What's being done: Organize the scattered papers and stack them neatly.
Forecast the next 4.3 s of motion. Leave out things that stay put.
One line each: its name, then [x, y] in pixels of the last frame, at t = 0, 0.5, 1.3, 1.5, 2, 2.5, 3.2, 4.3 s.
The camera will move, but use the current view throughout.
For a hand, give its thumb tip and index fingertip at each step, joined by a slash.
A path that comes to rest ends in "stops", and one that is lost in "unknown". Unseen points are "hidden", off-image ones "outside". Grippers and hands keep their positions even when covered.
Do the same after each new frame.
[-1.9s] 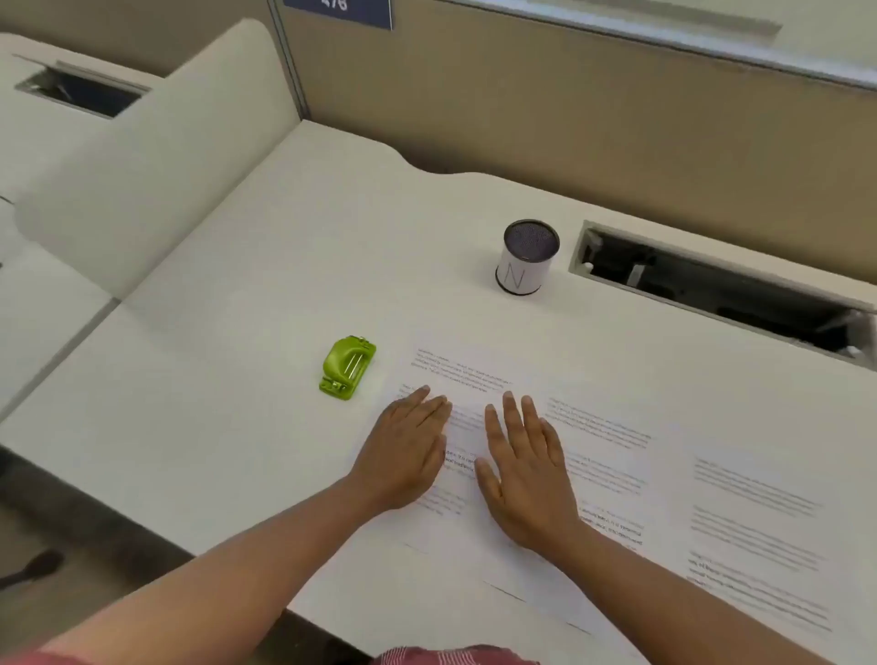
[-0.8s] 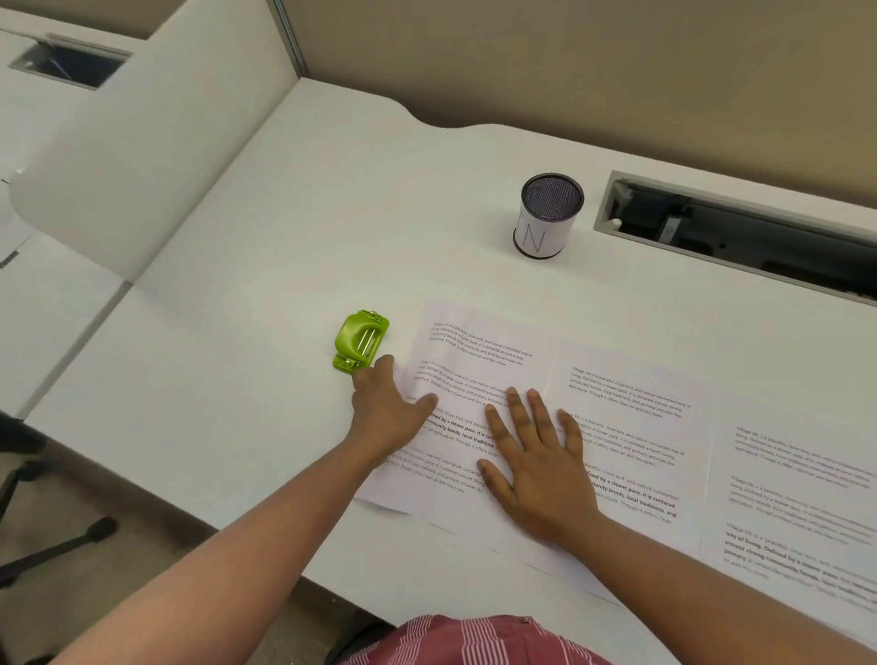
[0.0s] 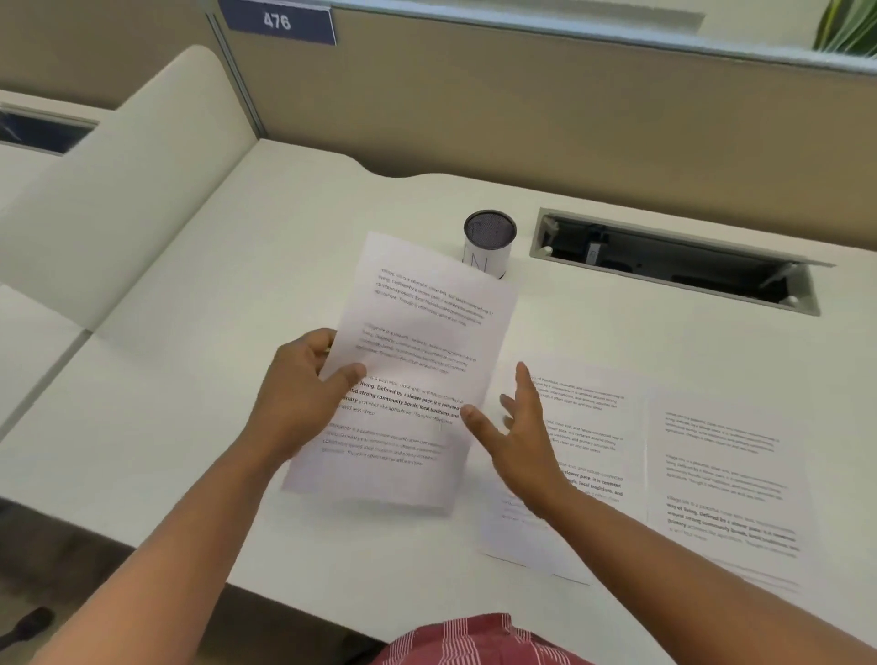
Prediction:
printed paper sheet: [404, 373] [532, 416] [672, 486] [680, 482] [669, 477] [666, 448] [669, 434] hidden
printed paper sheet: [575, 459] [575, 459] [544, 456] [546, 450] [527, 446] [482, 362] [536, 389] [596, 433]
left hand: [361, 369]/[363, 349] [469, 383]/[476, 380] [571, 476]/[508, 421] [557, 471]/[501, 412] [499, 416]/[490, 399] [443, 308]/[455, 318] [474, 345]/[484, 350] [531, 411]/[533, 375]
right hand: [468, 406]/[516, 364] [598, 437]/[587, 421] [740, 503]/[724, 485] [748, 500]/[733, 483] [735, 493]/[721, 479] [732, 468]/[720, 452] [653, 454]/[641, 429] [636, 470]/[641, 449]

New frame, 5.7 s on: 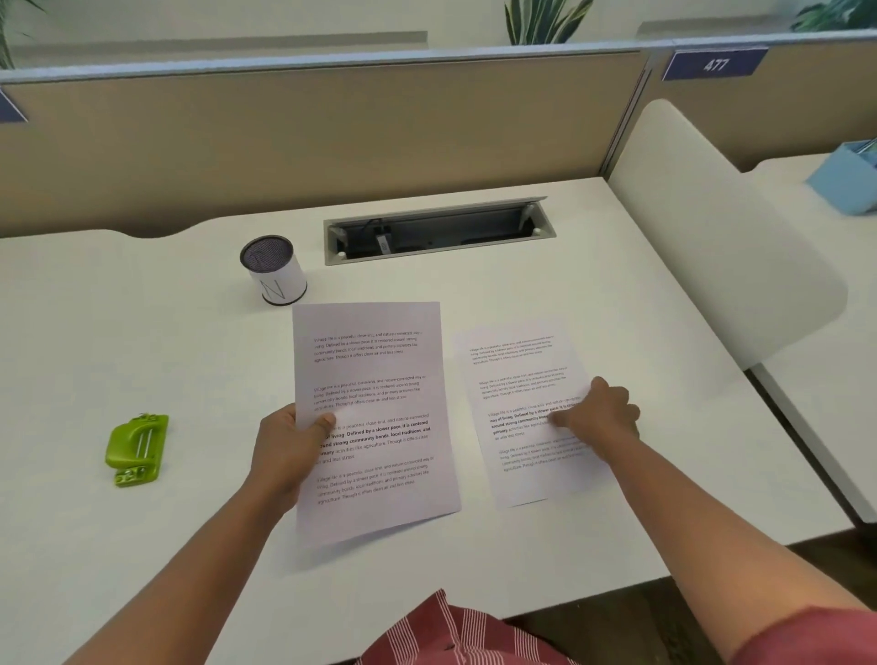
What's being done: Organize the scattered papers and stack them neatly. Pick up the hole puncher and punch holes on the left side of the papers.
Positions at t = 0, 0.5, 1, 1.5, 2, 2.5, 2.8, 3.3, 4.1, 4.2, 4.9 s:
printed paper sheet: [374, 418] [351, 421] [320, 424] [307, 407] [276, 357] hidden hidden hidden hidden hidden hidden
printed paper sheet: [529, 409] [523, 388] [476, 413] [445, 371] [374, 352] [355, 327] [362, 360] [357, 373] [366, 364] [370, 364] [304, 325]
left hand: [329, 416]/[330, 408] [304, 417]/[305, 407] [274, 420]/[273, 409] [273, 410]/[275, 394] [299, 384]/[321, 368] [310, 349]/[310, 334] [314, 369]/[325, 355] [268, 371]/[311, 382] [288, 361]/[331, 356] [327, 363]/[333, 354] [301, 356]/[293, 337]
right hand: [552, 422]/[589, 402] [542, 409]/[562, 387] [547, 401]/[529, 391] [512, 373]/[505, 367] [443, 364]/[451, 350] [431, 362]/[426, 339] [424, 376]/[413, 355] [423, 385]/[404, 365] [422, 390]/[407, 366] [422, 386]/[408, 363] [424, 375]/[414, 350]

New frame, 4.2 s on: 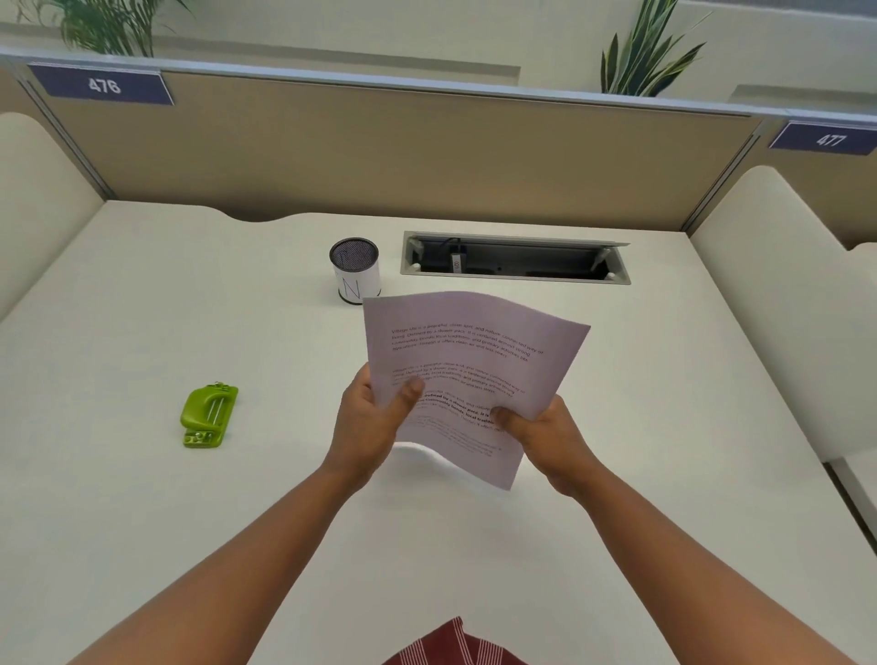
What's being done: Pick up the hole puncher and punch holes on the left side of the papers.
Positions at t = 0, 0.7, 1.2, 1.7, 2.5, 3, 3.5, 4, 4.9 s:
printed paper sheet: [463, 381] [406, 332] [421, 323] [446, 368] [438, 378] [434, 375] [437, 371] [416, 339] [436, 360]
left hand: [410, 371]/[414, 363] [382, 358]/[377, 339] [402, 362]/[391, 342] [359, 371]/[302, 332] [355, 382]/[359, 369] [359, 401]/[361, 380] [365, 398]/[364, 383] [336, 368]/[337, 359] [383, 358]/[329, 296]
right hand: [492, 410]/[485, 385] [501, 400]/[491, 374] [472, 396]/[481, 368] [518, 388]/[509, 367] [507, 402]/[501, 385] [499, 418]/[488, 397] [498, 420]/[488, 399] [522, 383]/[531, 366] [484, 377]/[473, 357]

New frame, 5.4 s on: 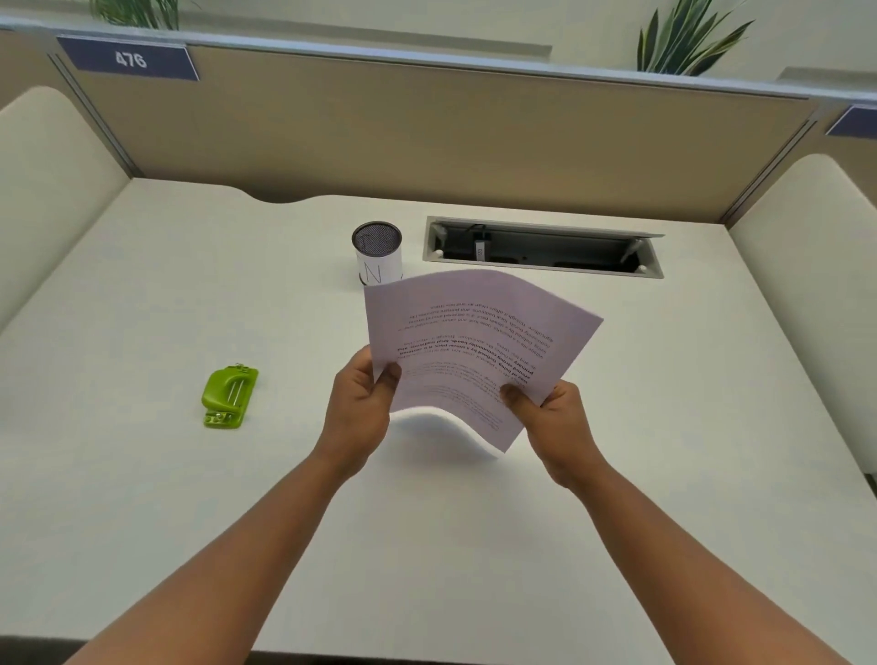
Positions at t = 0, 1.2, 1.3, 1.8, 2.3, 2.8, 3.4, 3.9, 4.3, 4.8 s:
printed paper sheet: [466, 350] [404, 298] [406, 302] [449, 356] [443, 347] [450, 355] [444, 360] [454, 366] [448, 368] [424, 338]
left hand: [394, 362]/[412, 343] [374, 359]/[377, 339] [382, 363]/[385, 342] [366, 383]/[304, 374] [364, 361]/[363, 347] [382, 384]/[381, 361] [377, 390]/[382, 379] [376, 390]/[379, 377] [355, 371]/[360, 367] [364, 393]/[360, 373]
right hand: [505, 385]/[493, 368] [502, 408]/[499, 384] [485, 409]/[487, 383] [518, 398]/[511, 378] [526, 388]/[514, 379] [518, 410]/[508, 393] [510, 419]/[496, 397] [517, 420]/[503, 399] [525, 395]/[517, 369] [447, 395]/[453, 383]

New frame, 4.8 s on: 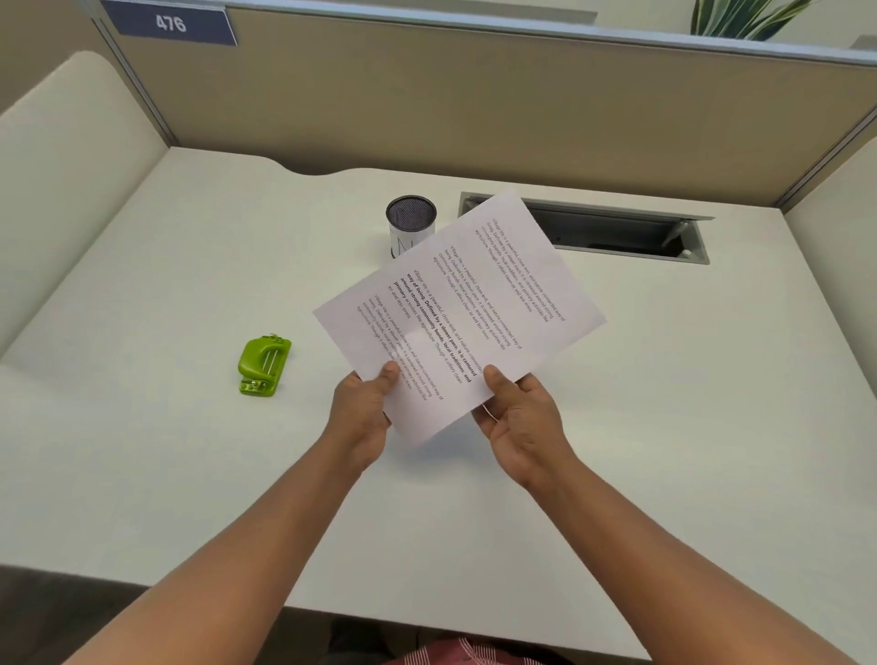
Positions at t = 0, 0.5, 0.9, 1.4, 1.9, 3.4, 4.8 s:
printed paper sheet: [459, 315] [462, 330] [465, 353] [387, 384] [388, 383] [507, 402] [508, 396]
green hole puncher: [263, 363] [263, 363] [263, 363] [264, 365] [288, 367] [439, 379] [441, 378]
left hand: [396, 368]/[393, 348] [395, 390]/[392, 385] [319, 382]/[316, 371] [250, 346]/[242, 350] [288, 356]/[273, 364] [439, 373]/[423, 379] [440, 375]/[426, 371]
right hand: [482, 374]/[487, 362] [496, 363]/[494, 356] [495, 368]/[493, 362] [427, 387]/[424, 380] [434, 383]/[430, 377] [548, 402]/[544, 396] [551, 394]/[545, 390]

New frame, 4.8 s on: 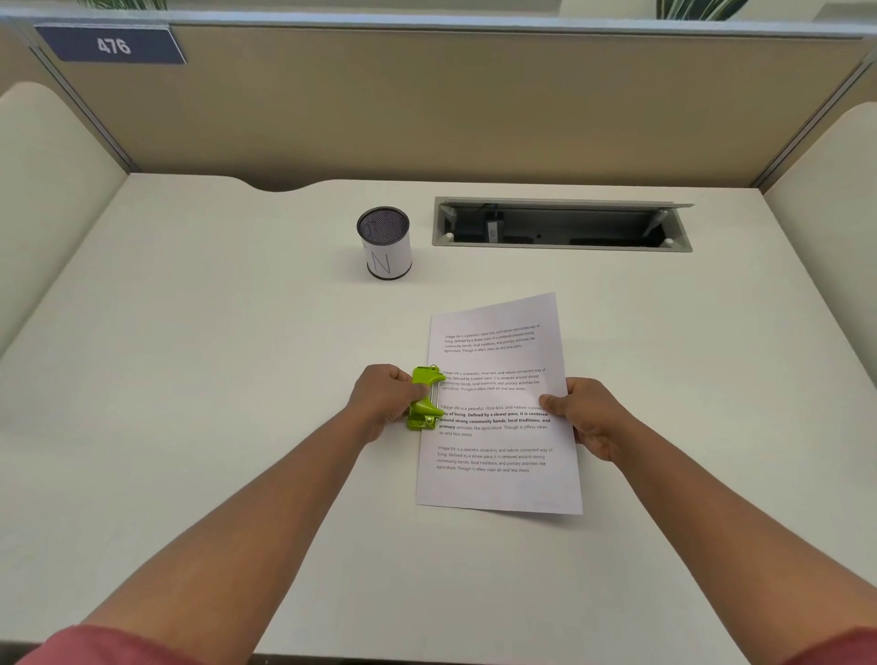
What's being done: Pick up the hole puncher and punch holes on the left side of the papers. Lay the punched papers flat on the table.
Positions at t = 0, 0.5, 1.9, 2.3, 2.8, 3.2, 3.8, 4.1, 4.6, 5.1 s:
printed paper sheet: [497, 407] [496, 408] [499, 408] [500, 407] [501, 409] [535, 403] [627, 344] [635, 374] [636, 372] [591, 286]
green hole puncher: [425, 398] [424, 399] [425, 399] [425, 398] [425, 398] [428, 401] [455, 398] stops
left hand: [425, 392]/[411, 389] [434, 389]/[409, 385] [436, 392]/[408, 375] [434, 390]/[410, 381] [428, 392]/[407, 388] [444, 362]/[405, 358] [560, 345]/[572, 332] [565, 365]/[588, 355] [562, 368]/[583, 358] [555, 348]/[554, 318]
right hand: [541, 402]/[535, 398] [539, 402]/[534, 397] [542, 401]/[536, 397] [544, 402]/[538, 397] [543, 404]/[539, 398] [578, 400]/[571, 393] [682, 388]/[673, 372] [667, 419]/[666, 394] [668, 422]/[669, 399] [656, 427]/[656, 402]

